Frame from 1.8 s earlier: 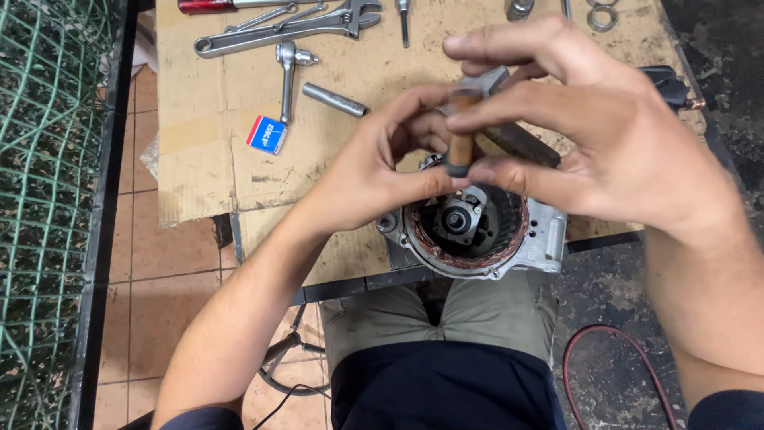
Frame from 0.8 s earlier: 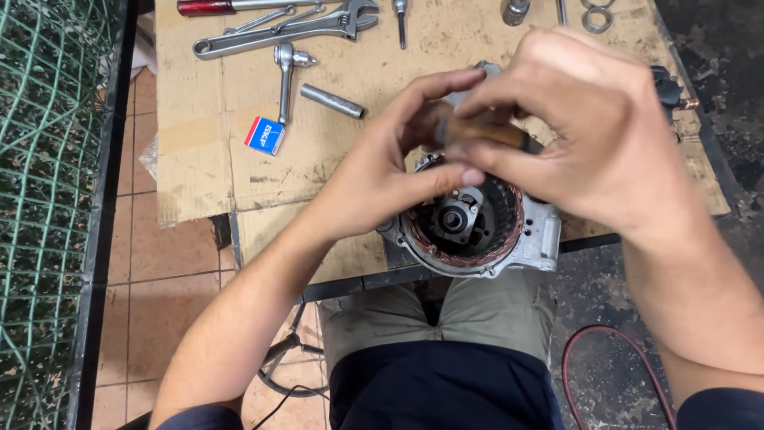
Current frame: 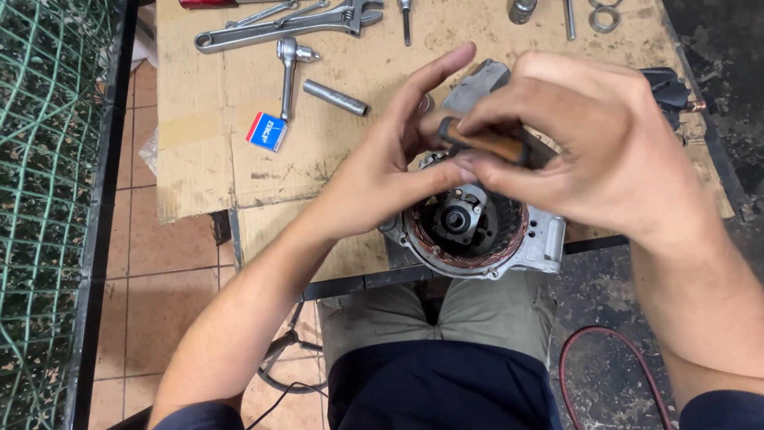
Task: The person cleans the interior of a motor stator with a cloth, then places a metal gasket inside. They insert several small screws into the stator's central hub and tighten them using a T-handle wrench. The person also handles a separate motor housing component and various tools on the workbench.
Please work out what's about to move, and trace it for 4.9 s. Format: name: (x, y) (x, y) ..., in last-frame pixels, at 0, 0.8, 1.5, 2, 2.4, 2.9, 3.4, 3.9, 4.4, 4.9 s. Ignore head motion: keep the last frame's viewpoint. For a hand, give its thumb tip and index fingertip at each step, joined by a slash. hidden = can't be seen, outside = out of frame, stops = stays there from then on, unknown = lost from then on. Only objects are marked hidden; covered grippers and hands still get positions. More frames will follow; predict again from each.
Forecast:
T-handle wrench with orange and black grip: (477, 146) (474, 133) (472, 138) (476, 169) (477, 167) (479, 164) (480, 171) (470, 146) (472, 155) (474, 164)
left hand: (476, 175)/(467, 57) (482, 169)/(486, 70) (460, 157)/(465, 70) (485, 189)/(490, 95) (490, 177)/(496, 97) (473, 191)/(474, 83) (472, 187)/(469, 130) (472, 188)/(483, 163) (461, 190)/(467, 173) (440, 278)/(439, 144)
right hand: (461, 155)/(472, 126) (474, 149)/(480, 112) (476, 166)/(495, 114) (411, 201)/(442, 145) (451, 145)/(442, 126) (491, 174)/(479, 130) (520, 181)/(458, 136) (477, 186)/(443, 148) (494, 175)/(432, 148) (477, 168)/(452, 159)

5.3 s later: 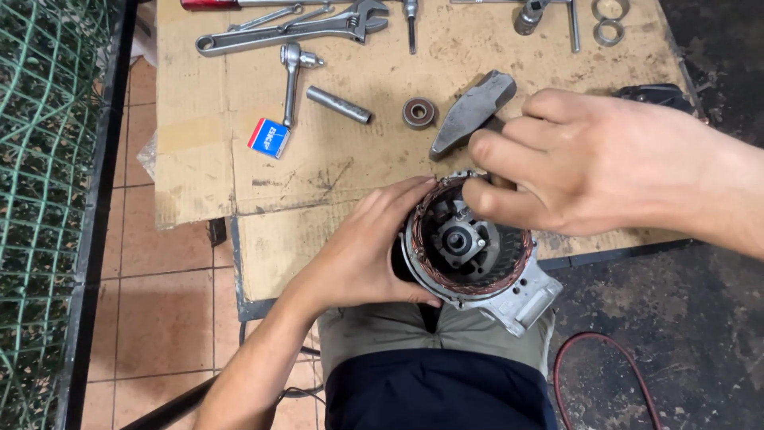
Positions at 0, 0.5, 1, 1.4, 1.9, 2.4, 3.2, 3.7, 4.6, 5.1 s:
T-handle wrench with orange and black grip: (487, 184) (498, 186) (498, 199) (497, 203) (475, 200) (476, 182) (472, 184) (469, 214) (488, 205) (450, 211)
left hand: (439, 312)/(432, 180) (441, 309)/(431, 182) (402, 291)/(425, 179) (415, 263)/(457, 185) (453, 220)/(450, 184) (482, 225)/(454, 195) (475, 228)/(447, 195) (468, 241)/(465, 196) (503, 293)/(486, 179) (434, 188)/(470, 200)
right hand: (499, 153)/(486, 180) (522, 185)/(484, 146) (519, 205)/(480, 166) (523, 217)/(481, 165) (461, 207)/(440, 195) (495, 204)/(448, 188) (469, 208)/(432, 195) (497, 241)/(466, 181) (454, 233)/(481, 175) (457, 238)/(451, 217)

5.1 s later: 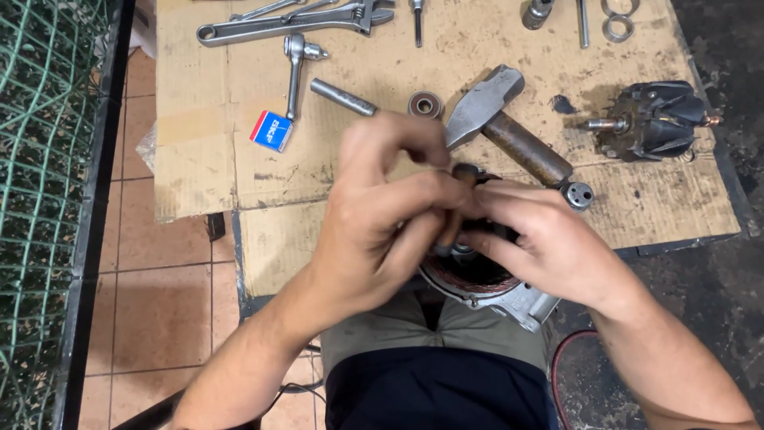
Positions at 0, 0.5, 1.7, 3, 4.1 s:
T-handle wrench with orange and black grip: (456, 215) (488, 220) (485, 215) (481, 215) (519, 238)
metal motor stator housing with copper windings: (473, 248) (476, 260) (474, 260) (475, 259) (482, 273)
left hand: (441, 194)/(479, 207) (488, 256)/(515, 242) (461, 258)/(484, 239) (461, 226)/(485, 188) (542, 281)/(516, 232)
right hand: (462, 242)/(455, 220) (471, 248)/(459, 232) (466, 233)/(480, 231) (471, 244)/(488, 242) (480, 227)/(467, 203)

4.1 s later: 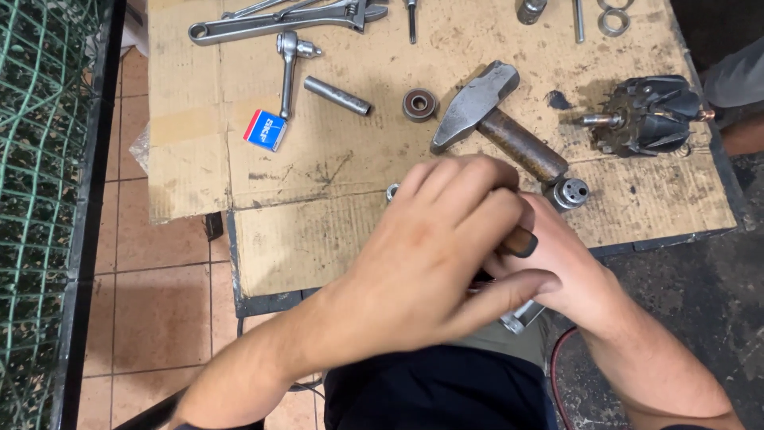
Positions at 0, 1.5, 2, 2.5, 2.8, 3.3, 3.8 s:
T-handle wrench with orange and black grip: (511, 239) (481, 239) (480, 240) (499, 201) (554, 203) (559, 208) (531, 213)
metal motor stator housing with copper windings: (477, 272) (465, 262) (463, 258) (471, 249) (485, 265) stops
left hand: (533, 281)/(507, 232) (515, 248)/(498, 241) (513, 262)/(501, 249) (495, 205)/(537, 171) (555, 212)/(597, 175) (544, 221)/(603, 180) (551, 236)/(588, 154)
right hand: (475, 226)/(462, 202) (482, 336)/(484, 274) (487, 337)/(483, 274) (482, 240)/(474, 208) (512, 242)/(518, 224) (514, 242)/(524, 231) (510, 245)/(509, 231)

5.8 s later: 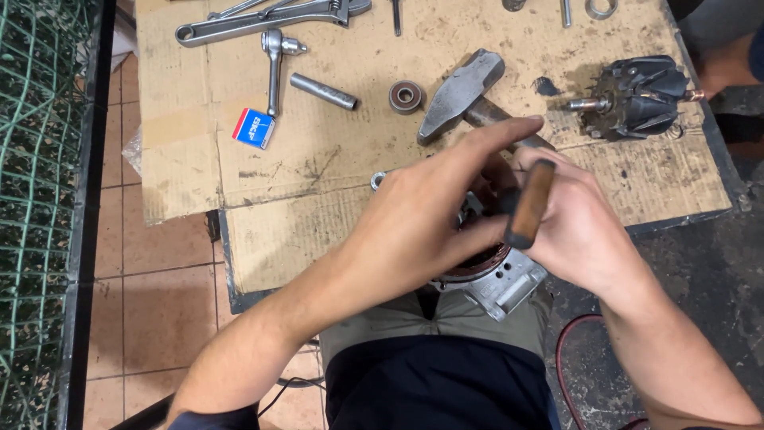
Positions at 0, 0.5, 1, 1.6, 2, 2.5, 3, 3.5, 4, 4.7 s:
T-handle wrench with orange and black grip: (523, 205) (523, 198) (530, 194) (559, 204) (562, 187) (550, 202) (538, 212) (532, 224) (515, 188) (463, 62)
metal motor stator housing with copper windings: (475, 239) (476, 244) (482, 254) (454, 226) (436, 222) (436, 223) (439, 223) (443, 226) (448, 241) (445, 223)
left hand: (508, 228)/(528, 124) (520, 224)/(533, 130) (528, 218)/(549, 162) (606, 230)/(556, 187) (584, 194)/(547, 179) (578, 200)/(543, 189) (569, 214)/(543, 206) (568, 228)/(542, 215) (514, 217)/(552, 176) (454, 105)/(452, 32)
right hand: (485, 219)/(503, 210) (500, 227)/(500, 212) (503, 220)/(500, 227) (522, 244)/(526, 211) (438, 325)/(493, 230) (459, 307)/(488, 243) (465, 298)/(482, 253) (467, 301)/(482, 257) (466, 304)/(474, 246) (520, 271)/(546, 203)

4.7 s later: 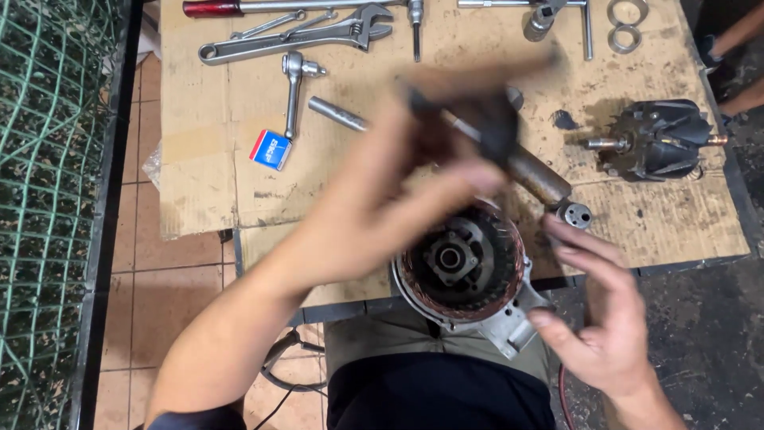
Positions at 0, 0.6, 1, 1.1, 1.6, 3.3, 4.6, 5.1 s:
T-handle wrench with orange and black grip: (492, 125) (318, 214) (326, 222) stops
metal motor stator housing with copper windings: (461, 260) (461, 260) (461, 260) (461, 260) (437, 296) (491, 238) hidden hidden
left hand: (481, 173)/(484, 103) (322, 229)/(313, 201) (362, 262)/(349, 203) (396, 305)/(386, 208) (388, 337)/(379, 242) (421, 280)/(406, 211) unknown
right hand: (533, 316)/(563, 251) (554, 276)/(566, 253) (521, 372)/(556, 271) (491, 390)/(551, 279) (468, 359)/(497, 316) (540, 279)/(559, 209) unknown

